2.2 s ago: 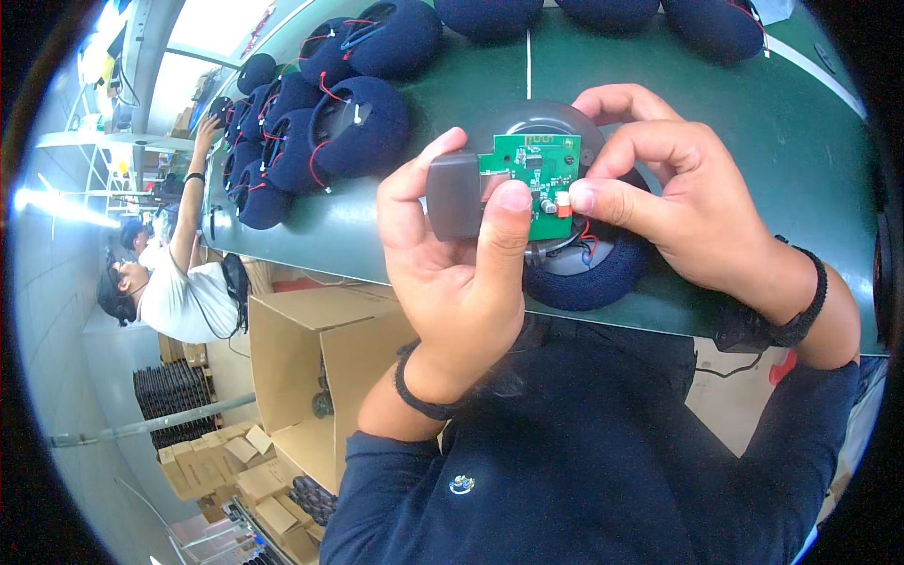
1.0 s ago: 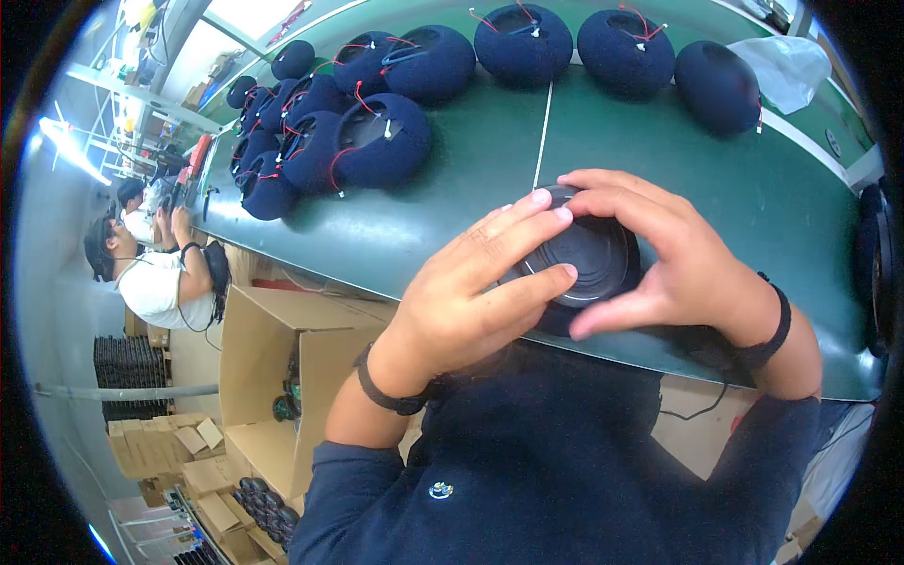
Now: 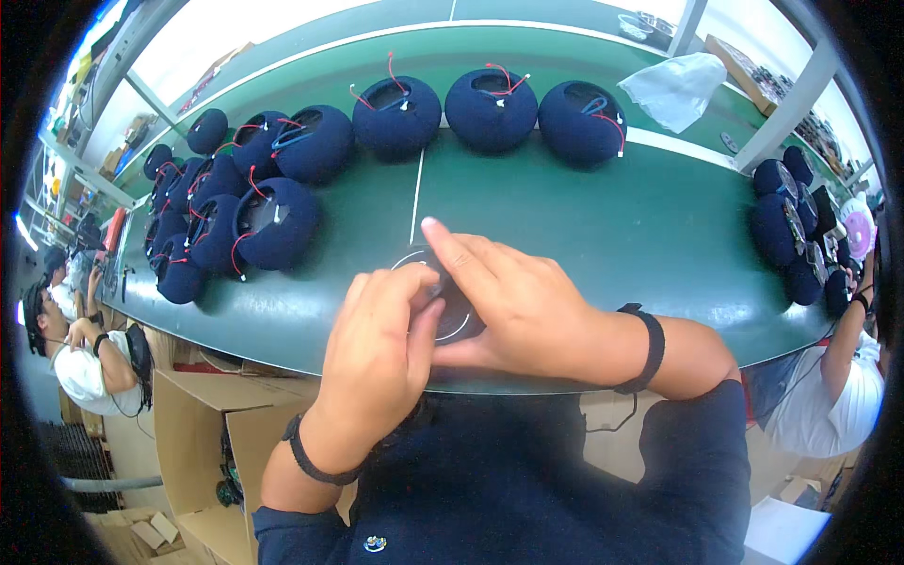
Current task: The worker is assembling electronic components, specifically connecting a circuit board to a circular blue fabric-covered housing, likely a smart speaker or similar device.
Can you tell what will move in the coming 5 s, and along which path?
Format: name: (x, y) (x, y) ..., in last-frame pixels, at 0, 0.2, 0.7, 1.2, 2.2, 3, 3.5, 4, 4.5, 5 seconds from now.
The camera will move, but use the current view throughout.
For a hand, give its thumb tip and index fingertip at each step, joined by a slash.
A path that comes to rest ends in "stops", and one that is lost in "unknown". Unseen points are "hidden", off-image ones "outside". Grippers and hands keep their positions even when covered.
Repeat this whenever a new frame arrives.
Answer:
blue fabric speaker housing: (435, 314) (433, 317) (545, 232) (665, 96) (672, 114) stops
black cover with green circuit board: (432, 297) (436, 295) (557, 223) (668, 79) (678, 95) stops
round black rubber pad: (435, 299) (378, 208) hidden hidden (514, 99) stops
blue fabric speaker housing: (492, 109) (492, 109) (492, 109) (492, 109) (492, 159) (481, 130) stops
blue fabric speaker housing: (582, 121) (582, 121) (582, 121) (582, 121) (586, 124) (554, 230) (420, 251) (450, 260) (463, 257) (463, 243)
left hand: (436, 309)/(430, 284) (332, 237)/(309, 221) (460, 25)/(462, 21) (448, 81)/(450, 78) (474, 204)/(476, 160) (228, 427)/(229, 432) (290, 422)/(287, 413) (300, 409)/(298, 401) (278, 433)/(277, 426) (249, 432)/(249, 426)
right hand: (441, 346)/(439, 219) (450, 361)/(429, 236) (560, 313)/(557, 192) (653, 83)/(677, 72) (598, 174)/(601, 128) (630, 237)/(610, 207) (489, 245)/(477, 214) (512, 250)/(515, 227) (482, 212)/(485, 198) (479, 195)/(489, 176)

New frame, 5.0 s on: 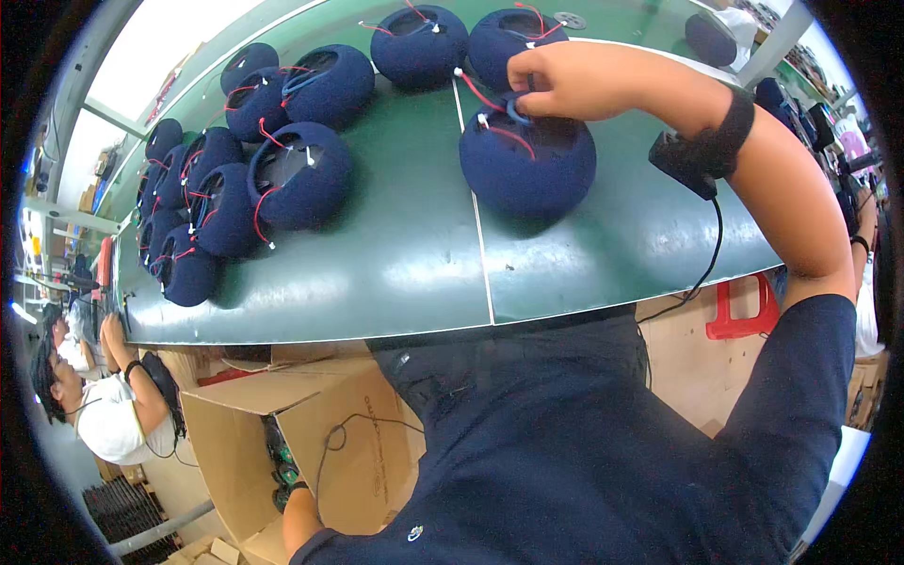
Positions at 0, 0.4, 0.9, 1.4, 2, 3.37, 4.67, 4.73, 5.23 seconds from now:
blue fabric speaker housing: (527, 158) (527, 171) (526, 166) (525, 171) (501, 187) (455, 200) (507, 199) (508, 201) (488, 206)
left hand: (294, 431)/(292, 426) (297, 444)/(298, 441) (295, 451)/(299, 448) (226, 421)/(227, 432) (494, 146)/(480, 135) (477, 152)/(483, 133) (516, 147)/(509, 137) (517, 145)/(505, 130) (497, 149)/(487, 125)
right hand: (530, 109)/(533, 92) (530, 122)/(506, 104) (521, 116)/(501, 99) (557, 159)/(522, 102) (530, 164)/(509, 104) (510, 175)/(496, 107) (542, 184)/(507, 120) (542, 185)/(507, 121) (534, 194)/(499, 123)

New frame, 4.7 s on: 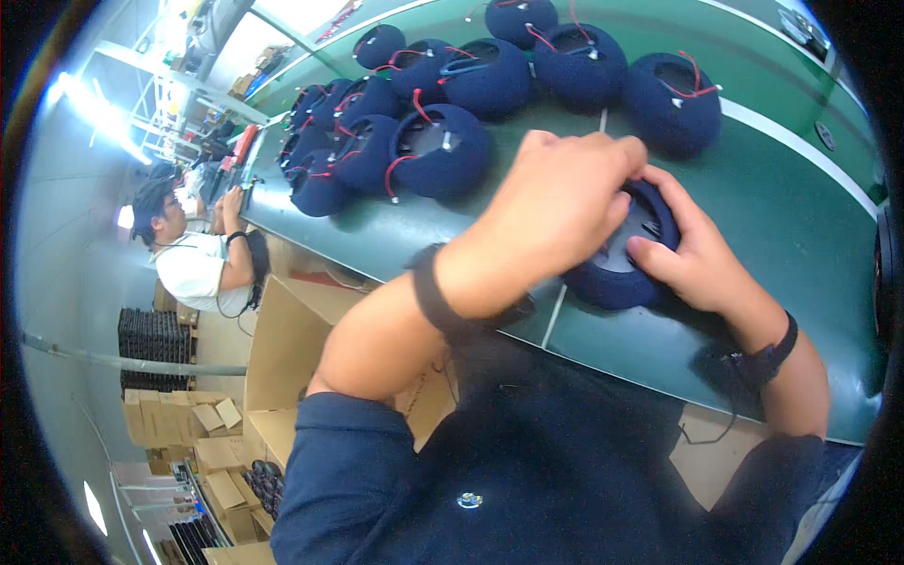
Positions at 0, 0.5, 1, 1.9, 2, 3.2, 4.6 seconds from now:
blue fabric speaker housing: (619, 243) (605, 242) (607, 239) (657, 241) (648, 244) (592, 258) (593, 265)
black cover with green circuit board: hidden hidden hidden hidden hidden (478, 282) (541, 264)
left hand: (625, 200)/(621, 181) (610, 194)/(610, 168) (559, 160)/(574, 131) (401, 393)/(395, 372) (404, 398)/(399, 374) (444, 294)/(465, 276) (537, 277)/(518, 216)
right hand: (632, 247)/(629, 171) (623, 251)/(622, 171) (625, 244)/(631, 172) (694, 219)/(703, 218) (685, 219)/(694, 218) (622, 272)/(618, 257) (595, 293)/(601, 281)

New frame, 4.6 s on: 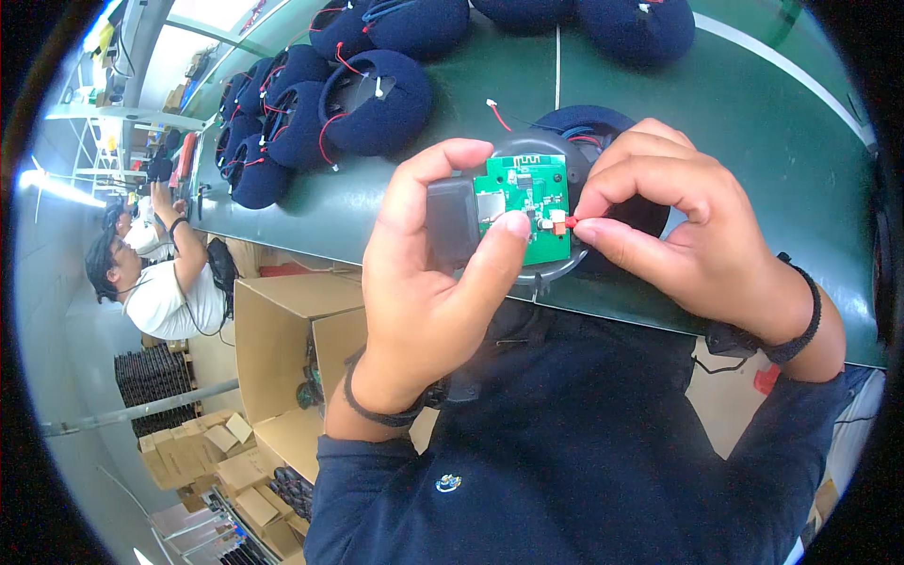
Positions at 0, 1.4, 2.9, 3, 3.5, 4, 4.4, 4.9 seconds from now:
black cover with green circuit board: (520, 209) (548, 194) hidden (498, 175) (511, 166) (529, 155) (520, 164) (536, 180)
left hand: (518, 226)/(480, 153) (551, 210)/(508, 140) unknown
right hand: (593, 234)/(599, 220) (604, 216)/(607, 205) (576, 192)/(577, 177) (577, 190)/(581, 177) (582, 180)/(596, 156) (586, 179)/(617, 145) outside outside

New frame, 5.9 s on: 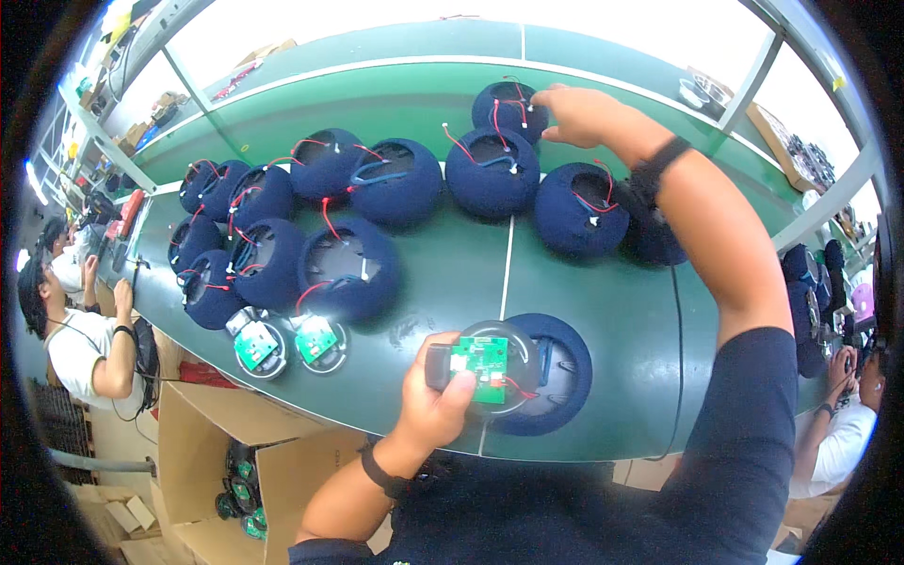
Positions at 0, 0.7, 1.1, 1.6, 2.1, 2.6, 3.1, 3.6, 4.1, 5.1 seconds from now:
blue fabric speaker housing: (534, 374) (534, 374) (534, 374) (534, 374) (537, 385) (535, 381) (540, 381) (531, 383) (556, 379) (711, 177)
black cover with green circuit board: (483, 367) (481, 364) (462, 361) (456, 361) (514, 346) (524, 350) (537, 359) (536, 362) (556, 378) (721, 165)
round black rubber pad: hidden hidden hidden hidden (531, 351) (532, 354) (546, 351) (502, 353) (460, 90) hidden
blue fabric speaker housing: (508, 113) (574, 98) (758, 238) (759, 316) (768, 318) stops
left hand: (470, 372)/(467, 340) (465, 365)/(461, 338) (455, 366)/(455, 336) (445, 373)/(437, 336) (480, 382)/(501, 360) (520, 373)/(509, 321) (535, 332)/(524, 322) (446, 358)/(457, 349) (451, 70)/(450, 67) (264, 288)/(244, 279)
right hand: (546, 139)/(534, 103) (589, 126)/(592, 90) (759, 274)/(774, 241) (744, 320)/(754, 306) (570, 374)/(542, 313) (544, 395)/(556, 313) (546, 395)/(563, 310) (558, 404)/(565, 321) (547, 440)/(549, 331) (718, 160)/(731, 142)

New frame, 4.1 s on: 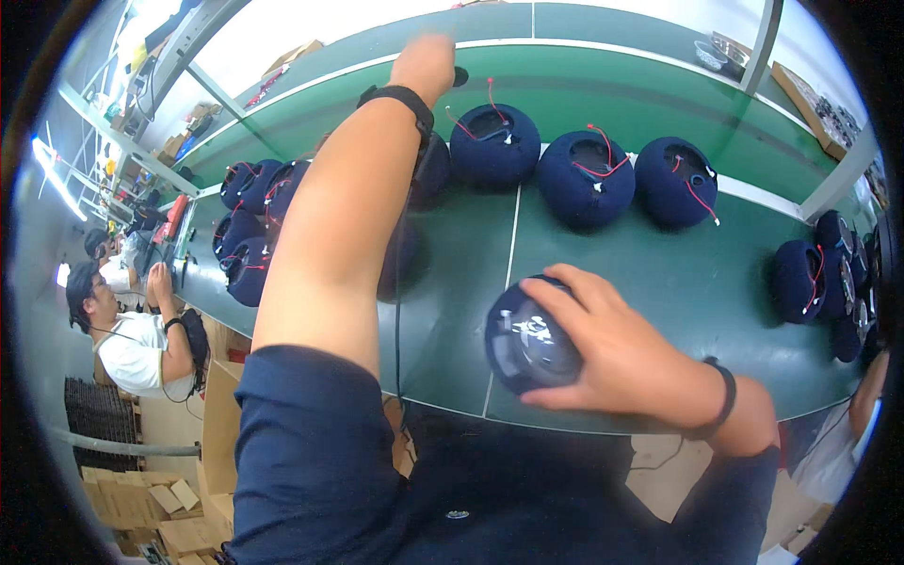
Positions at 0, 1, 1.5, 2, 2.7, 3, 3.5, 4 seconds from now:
blue fabric speaker housing: (541, 336) (726, 138) (725, 199) stops
black cover with green circuit board: (540, 335) (734, 125) (735, 185) stops
blue fabric speaker housing: (798, 281) (794, 280) (792, 279) (677, 332) (522, 335) (528, 328) stops
black cover with green circuit board: hidden hidden (288, 316) (399, 334) (451, 367) (454, 359) (481, 364) (502, 367)
left hand: (445, 59)/(445, 56) (288, 266)/(272, 261) (302, 327)/(264, 307) (374, 344)/(384, 300) (432, 367)/(411, 325) (454, 369)/(418, 314) (483, 379)/(440, 323) (504, 388)/(477, 343)
right hand: (538, 402)/(533, 289) (736, 119)/(747, 100) (784, 315)/(804, 268) (673, 346)/(694, 283) (562, 351)/(561, 338) (536, 359)/(530, 349) (537, 385)/(534, 375) (552, 382)/(552, 374)

